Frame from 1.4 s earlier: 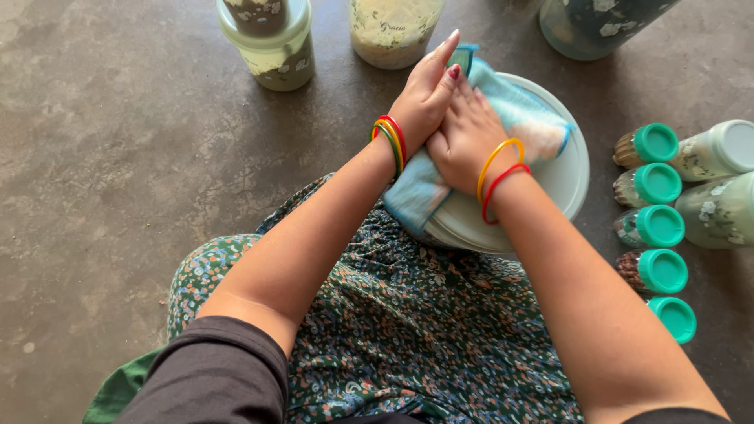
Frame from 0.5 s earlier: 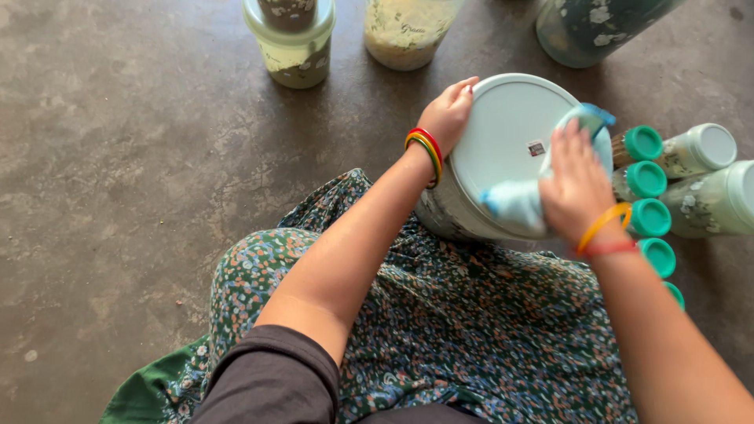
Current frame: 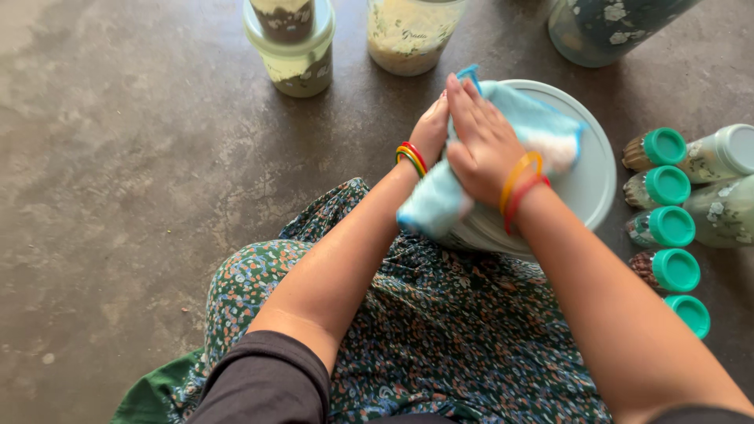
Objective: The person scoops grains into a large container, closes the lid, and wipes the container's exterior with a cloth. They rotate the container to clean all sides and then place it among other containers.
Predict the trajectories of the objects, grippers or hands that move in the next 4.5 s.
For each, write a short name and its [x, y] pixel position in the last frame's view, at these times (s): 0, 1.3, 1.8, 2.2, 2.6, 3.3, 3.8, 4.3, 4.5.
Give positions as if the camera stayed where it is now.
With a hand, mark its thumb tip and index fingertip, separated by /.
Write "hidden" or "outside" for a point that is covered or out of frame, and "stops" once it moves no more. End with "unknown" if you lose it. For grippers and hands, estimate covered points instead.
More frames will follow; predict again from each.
large floral plastic container with pale green lid: [524, 171] [512, 160] [503, 158] [494, 161] [505, 171] [519, 167] [535, 189] [519, 177] [519, 169]
light blue cleaning cloth: [501, 147] [484, 155] [545, 132] [529, 196] [474, 202] [509, 197] [559, 226] [575, 216] [576, 179]
left hand: [448, 95]/[463, 88] [409, 85]/[442, 102] [414, 88]/[427, 103] [433, 91]/[441, 116] [427, 98]/[434, 110] [443, 127]/[423, 86] [472, 172]/[470, 122] [505, 162]/[493, 110] [506, 162]/[492, 108]
right hand: [457, 145]/[453, 83] [424, 150]/[421, 144] [554, 90]/[563, 66] [529, 173]/[572, 138] [492, 184]/[469, 143] [441, 207]/[425, 170] [567, 246]/[555, 226] [525, 238]/[541, 194] [544, 194]/[544, 152]

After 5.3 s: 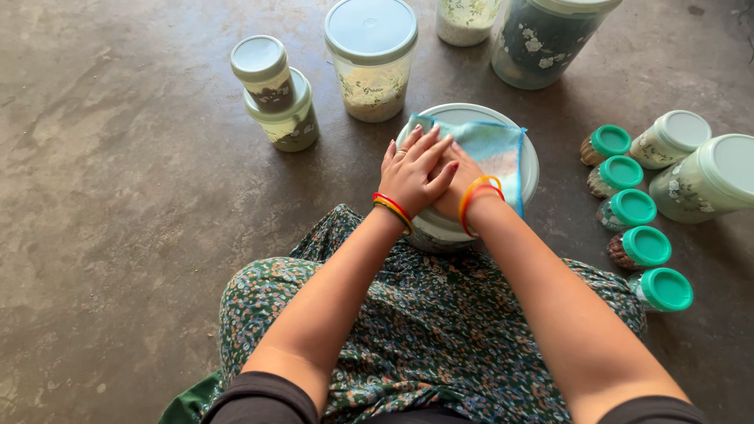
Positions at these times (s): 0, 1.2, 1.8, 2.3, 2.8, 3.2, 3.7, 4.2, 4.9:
light blue cleaning cloth: [481, 151] [483, 169] [474, 214] [462, 171] [452, 169] [456, 190] [461, 191] [454, 170] [477, 196]
left hand: [451, 163]/[448, 134] [455, 134]/[442, 104] [436, 205]/[428, 169] [438, 137]/[424, 102] [427, 125]/[418, 94] [428, 175]/[421, 140] [433, 170]/[422, 133] [434, 132]/[416, 96] [442, 223]/[431, 185]
right hand: [419, 183]/[409, 146] [459, 139]/[461, 109] [444, 213]/[443, 175] [441, 142]/[439, 107] [432, 129]/[436, 97] [434, 178]/[438, 143] [440, 175]/[437, 139] [435, 131]/[433, 99] [449, 227]/[447, 186]

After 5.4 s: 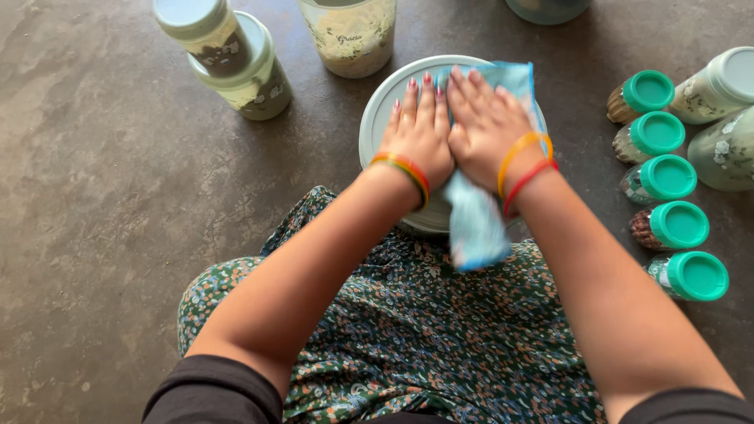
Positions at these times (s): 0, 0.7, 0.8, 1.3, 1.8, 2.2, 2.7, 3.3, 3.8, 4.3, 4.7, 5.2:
large floral plastic container with pale green lid: [451, 145] [451, 145] [451, 145] [452, 165] [440, 122] [432, 94] [439, 125] [446, 206] [407, 242] [376, 226] [419, 211] [423, 196]
light blue cleaning cloth: [485, 153] [466, 145] [473, 152] [489, 196] [481, 155] [478, 115] [473, 164] [495, 140] [449, 225] [420, 220] [444, 157] [434, 173]
left hand: [452, 129]/[438, 88] [450, 103]/[437, 67] [451, 123]/[439, 81] [450, 235]/[468, 196] [444, 185]/[463, 130] [441, 146]/[465, 74] [440, 219]/[470, 123] [453, 310]/[476, 263] [414, 216]/[396, 111] [400, 224]/[356, 117] [382, 133]/[363, 104] [373, 136]/[366, 117]
right hand: [459, 129]/[454, 83] [449, 100]/[459, 59] [453, 118]/[462, 76] [442, 244]/[477, 204] [439, 182]/[465, 142] [439, 139]/[457, 105] [473, 176]/[474, 165] [507, 88]/[512, 78] [397, 190]/[411, 191] [376, 178]/[365, 145] [395, 124]/[387, 102] [395, 157]/[387, 137]

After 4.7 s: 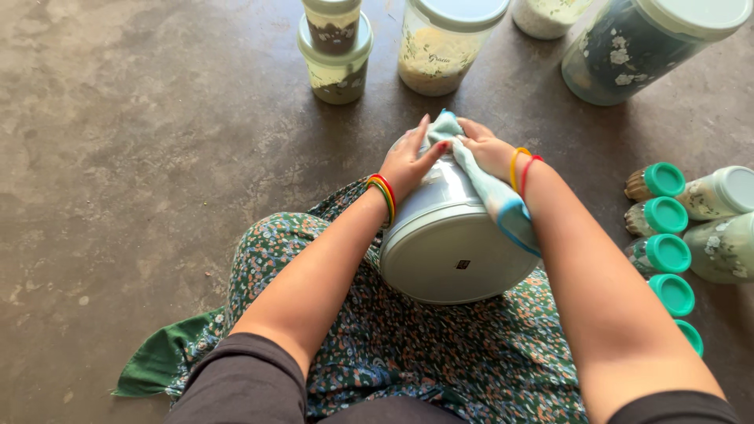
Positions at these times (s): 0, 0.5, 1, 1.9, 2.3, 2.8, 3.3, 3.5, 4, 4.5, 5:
light blue cleaning cloth: [485, 183] [484, 191] [476, 171] [502, 201] [460, 178] [454, 149] [534, 234] [500, 204] [475, 162] [529, 257] [458, 156]
left hand: [442, 146]/[426, 117] [420, 148]/[414, 130] [429, 152]/[418, 131] [422, 152]/[415, 134] [422, 160]/[419, 137] [420, 152]/[418, 132] [411, 152]/[414, 137] [410, 154]/[414, 137] [413, 157]/[415, 139] [405, 151]/[412, 136] [406, 155]/[411, 136]
right hand: [454, 141]/[448, 122] [458, 166]/[449, 150] [442, 153]/[429, 132] [490, 179]/[478, 162] [428, 171]/[407, 153] [439, 123]/[431, 116] [513, 196]/[499, 199] [485, 182]/[474, 163] [445, 138]/[443, 125] [500, 202]/[475, 212] [447, 180]/[434, 164]

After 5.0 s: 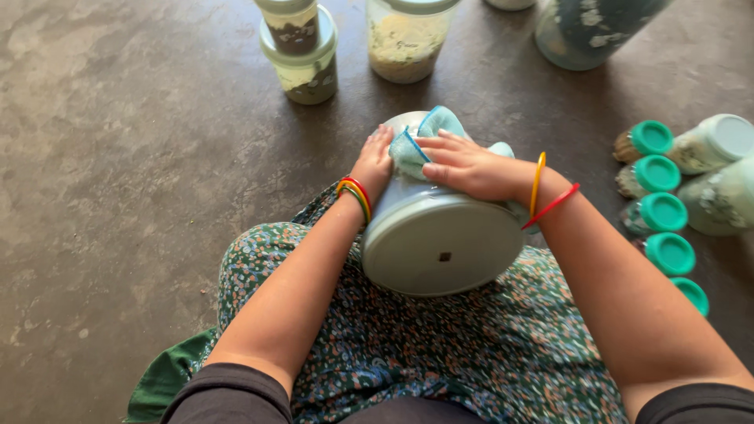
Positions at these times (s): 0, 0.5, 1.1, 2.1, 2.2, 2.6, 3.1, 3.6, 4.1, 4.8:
light blue cleaning cloth: [438, 144] [436, 119] [504, 178] [470, 131] [481, 145] [485, 178] [431, 125] [462, 146] [497, 171] [522, 239]
left hand: [389, 149]/[392, 128] [398, 150]/[398, 130] [385, 142]/[390, 126] [393, 147]/[397, 129] [392, 146]/[396, 129] [389, 145]/[394, 128] [398, 147]/[394, 127] [394, 143]/[393, 126] [381, 154]/[381, 138] [423, 210]/[425, 181]
right hand: [430, 170]/[416, 155] [438, 120]/[426, 115] [508, 184]/[483, 191] [467, 142]/[457, 139] [478, 153]/[464, 152] [478, 205]/[465, 173] [425, 125]/[410, 119] [499, 187]/[469, 202] [506, 148]/[471, 172] [496, 239]/[519, 209]

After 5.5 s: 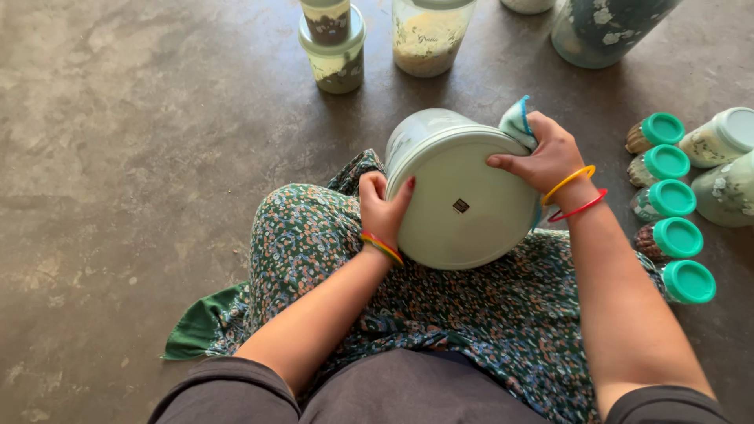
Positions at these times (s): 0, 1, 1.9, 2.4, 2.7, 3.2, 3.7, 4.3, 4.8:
large floral plastic container with pale green lid: [457, 188] [451, 191] [450, 183] [459, 132] [444, 106] [437, 107] [431, 103] [438, 92] [446, 98]
light blue cleaning cloth: [521, 132] [480, 122] [526, 153] [529, 69] [500, 46] [497, 53] [456, 180] [455, 192] [467, 174]
left hand: [414, 180]/[387, 185] [470, 143]/[470, 123] [452, 144]/[469, 121] [442, 69]/[421, 55] [423, 37]/[403, 48] [409, 38]/[396, 44] [472, 131]/[468, 84] [459, 166]/[493, 99] [471, 149]/[484, 103]
right hand: [491, 160]/[513, 134] [498, 119]/[467, 130] [535, 173]/[516, 158] [493, 105]/[528, 81] [476, 61]/[501, 52] [480, 59]/[497, 51] [478, 157]/[451, 148] [482, 127]/[468, 120] [503, 150]/[477, 136]

